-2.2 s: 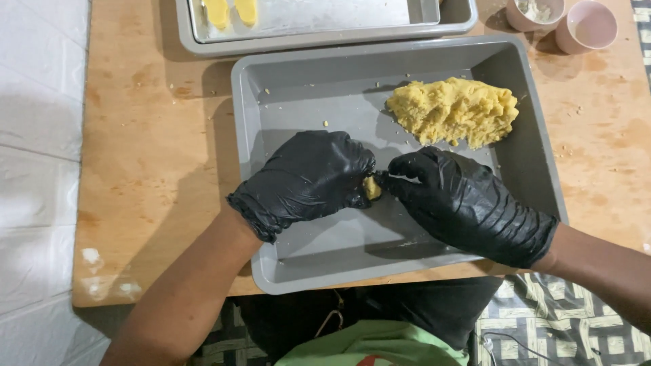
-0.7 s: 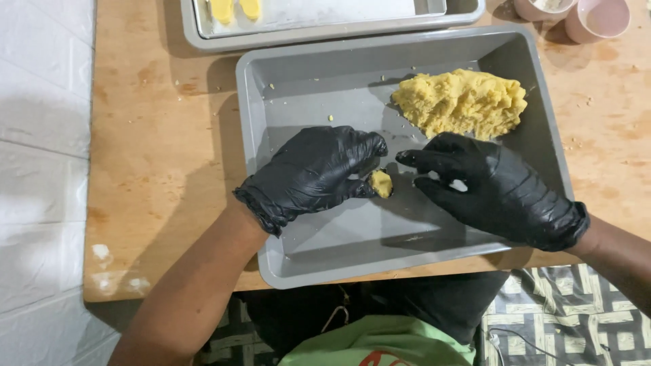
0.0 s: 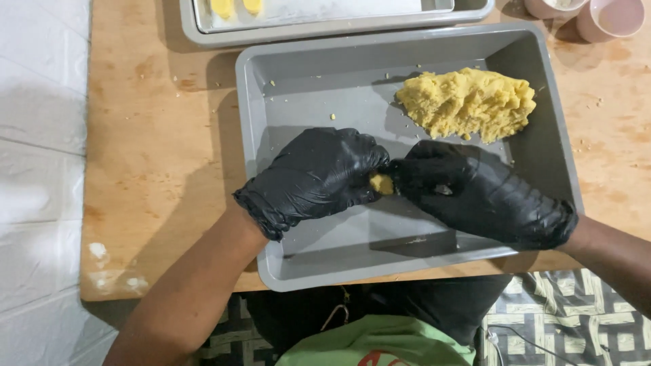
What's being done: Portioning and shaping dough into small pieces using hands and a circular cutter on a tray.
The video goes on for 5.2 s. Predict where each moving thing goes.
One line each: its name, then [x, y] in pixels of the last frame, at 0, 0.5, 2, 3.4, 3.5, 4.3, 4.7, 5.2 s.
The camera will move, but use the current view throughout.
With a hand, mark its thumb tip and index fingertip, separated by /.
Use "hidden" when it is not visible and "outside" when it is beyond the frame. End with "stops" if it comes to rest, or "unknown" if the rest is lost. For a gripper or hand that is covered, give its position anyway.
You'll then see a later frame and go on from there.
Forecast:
small yellow dough piece in a cutter: [381, 184] [376, 184] [378, 188] [385, 186] [385, 185] [382, 187] [388, 182] [395, 179]
left hand: [375, 185]/[377, 181] [375, 190]/[372, 172] [374, 195]/[364, 179] [384, 193]/[367, 190] [378, 181]/[366, 183] [379, 187]/[361, 180] [396, 215]/[368, 175] [392, 190]/[395, 173]
right hand: [403, 188]/[384, 179] [417, 196]/[380, 181] [412, 191]/[391, 183] [421, 211]/[400, 188] [418, 211]/[399, 194] [421, 188]/[384, 180] [480, 115]/[480, 76] [615, 16]/[622, 14]

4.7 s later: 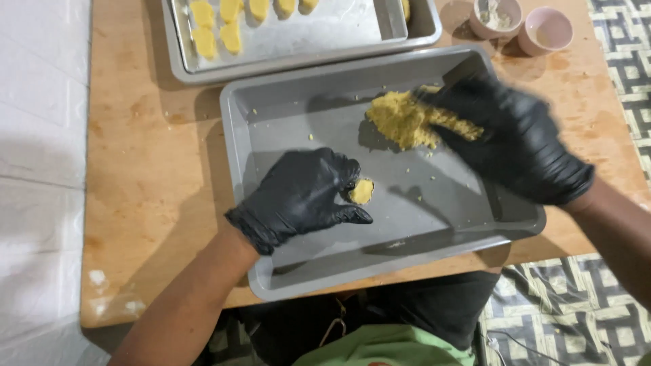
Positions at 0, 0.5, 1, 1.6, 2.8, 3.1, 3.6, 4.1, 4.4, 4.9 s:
left hand: [371, 220]/[344, 187] [365, 198]/[366, 183] [370, 187]/[375, 172] [357, 194]/[365, 167] [355, 191]/[359, 172] [354, 192]/[358, 177] [352, 190]/[352, 177] [352, 194]/[345, 182] [344, 189]/[340, 184] [352, 192]/[345, 184]
right hand: [429, 126]/[423, 94] [539, 36]/[545, 34] [475, 112]/[468, 92] [457, 145]/[444, 138] [403, 180]/[377, 169] [380, 201]/[376, 180] [393, 166]/[369, 155] [379, 176]/[373, 170] [376, 184]/[367, 171] [394, 187]/[360, 185]

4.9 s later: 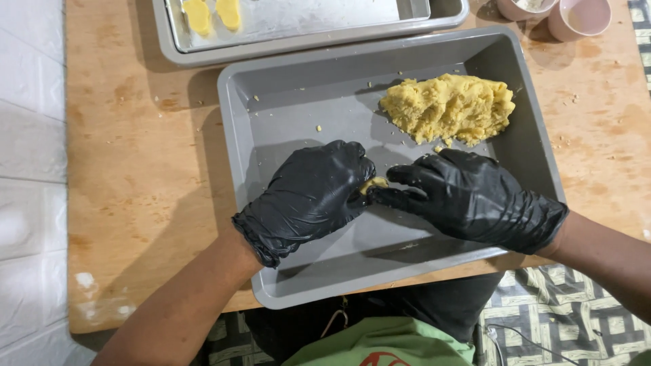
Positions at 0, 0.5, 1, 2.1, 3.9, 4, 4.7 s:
left hand: [365, 191]/[358, 182] [371, 193]/[354, 172] [358, 191]/[359, 180] [377, 185]/[363, 169] [355, 176]/[348, 160] [366, 178]/[353, 166] [373, 177]/[364, 176]
right hand: [414, 189]/[377, 186] [411, 185]/[393, 171] [418, 191]/[383, 176] [416, 181]/[372, 166] [434, 183]/[395, 158] [435, 186]/[397, 159] [429, 203]/[399, 189]

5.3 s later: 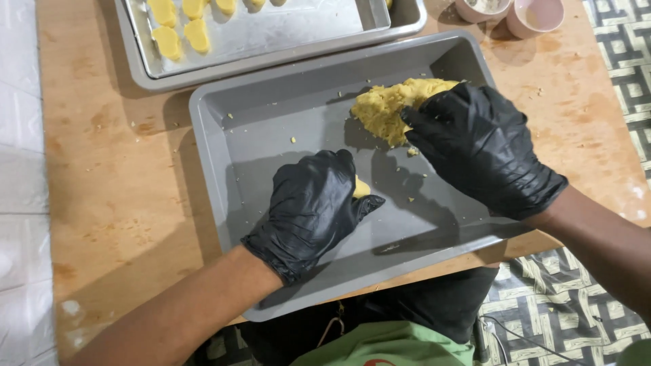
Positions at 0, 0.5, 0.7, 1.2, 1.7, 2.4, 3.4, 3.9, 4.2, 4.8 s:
small yellow dough piece in a cutter: [360, 188] [358, 187] [356, 185] [351, 184] stops
left hand: [386, 200]/[331, 187] [356, 194]/[353, 167] [350, 193]/[353, 168] [347, 179]/[335, 173] [350, 183]/[335, 178] [344, 178]/[334, 176] [347, 176]/[327, 169] [346, 169]/[324, 166] [347, 181]/[320, 170] [347, 180]/[325, 173]
right hand: [414, 127]/[410, 110] [399, 150]/[396, 145] [398, 174]/[388, 158] [389, 186]/[362, 168] [405, 170]/[361, 156] [376, 193]/[355, 171] [391, 167]/[341, 157] [382, 176]/[346, 158] [365, 185]/[335, 168] [396, 168]/[343, 164]

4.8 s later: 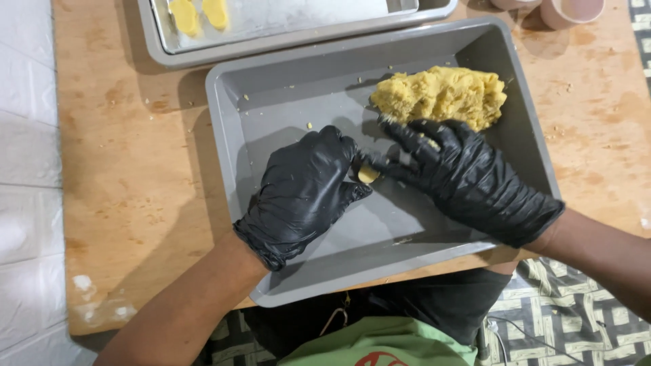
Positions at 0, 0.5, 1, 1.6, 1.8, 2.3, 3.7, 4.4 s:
small yellow dough piece in a cutter: [369, 171] [371, 170] [373, 167] [375, 170] [373, 171] [370, 172] [361, 178] [357, 175]
left hand: [366, 170]/[344, 162] [366, 173]/[342, 160] [368, 172]/[339, 160] [360, 175]/[375, 148] [360, 170]/[375, 144] [365, 182]/[367, 158] [360, 168]/[359, 165] [361, 189]/[333, 164]
right hand: [418, 161]/[364, 154] [426, 150]/[366, 149] [445, 152]/[383, 140] [412, 193]/[388, 173] [405, 199]/[383, 175] [408, 190]/[397, 178] [396, 200]/[376, 186] [391, 194]/[372, 177]

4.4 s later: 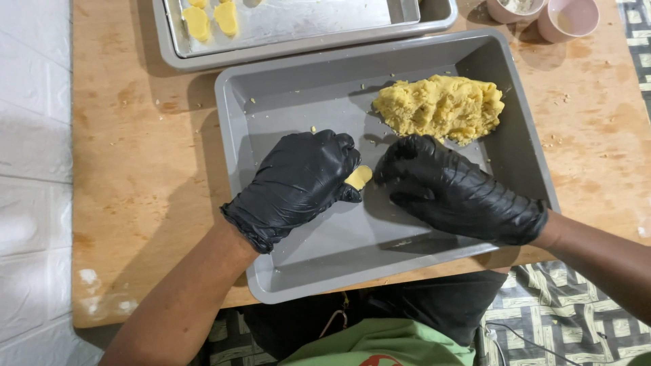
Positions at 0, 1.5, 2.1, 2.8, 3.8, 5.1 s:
left hand: [362, 191]/[335, 166] [364, 180]/[353, 169] [359, 180]/[355, 170] [361, 189]/[369, 153] [361, 180]/[357, 167] [362, 181]/[358, 169]
right hand: [391, 195]/[372, 177] [422, 170]/[413, 149] [435, 155]/[428, 158] [421, 171]/[415, 164] [399, 192]/[369, 176] [383, 199]/[373, 184]

